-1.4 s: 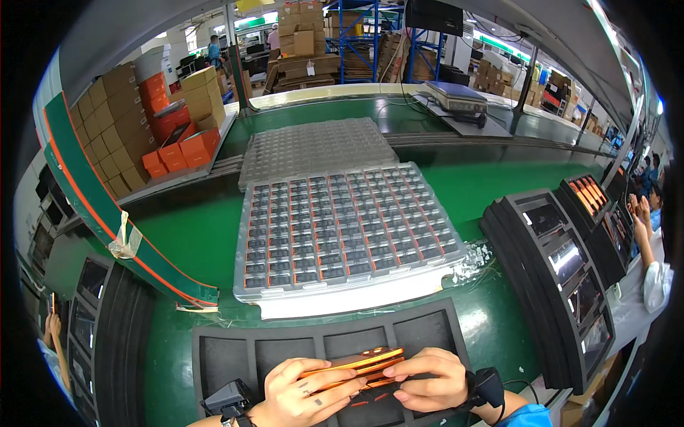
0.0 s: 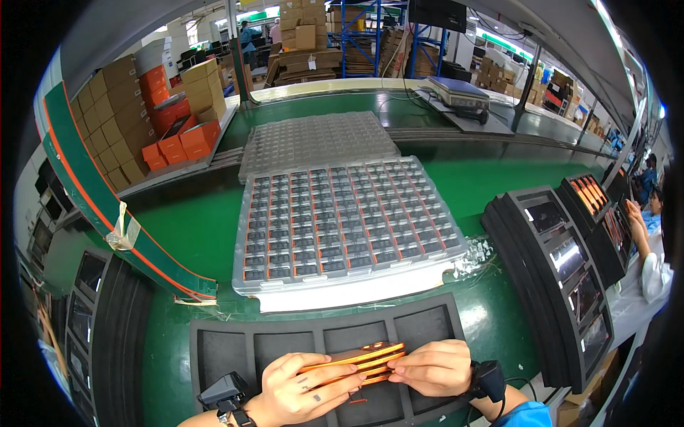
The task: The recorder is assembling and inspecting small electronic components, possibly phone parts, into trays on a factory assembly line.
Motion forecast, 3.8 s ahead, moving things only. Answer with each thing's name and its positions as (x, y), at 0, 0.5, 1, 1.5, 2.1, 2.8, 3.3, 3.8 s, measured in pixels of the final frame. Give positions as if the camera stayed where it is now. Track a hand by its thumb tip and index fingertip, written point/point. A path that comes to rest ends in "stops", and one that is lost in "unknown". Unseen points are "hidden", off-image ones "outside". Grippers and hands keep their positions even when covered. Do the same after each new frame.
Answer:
stack of orange smartphones: (358, 365) (359, 364) (360, 365) (357, 366) (361, 365) (364, 366) (337, 320) (341, 344)
small orange SIM tray: (358, 400) (358, 400) hidden hidden (401, 386) hidden hidden hidden
left hand: (347, 388)/(358, 380) (349, 388)/(358, 379) (356, 392)/(365, 386) (358, 391)/(363, 384) (359, 391)/(363, 382) (361, 387)/(367, 370) (336, 355)/(312, 321) (317, 353)/(325, 344)
right hand: (393, 377)/(400, 370) (397, 380)/(393, 371) (367, 415)/(375, 407) (405, 372)/(419, 364) (405, 391)/(408, 386) (396, 398)/(398, 381) (397, 359)/(399, 316) (359, 358)/(348, 337)

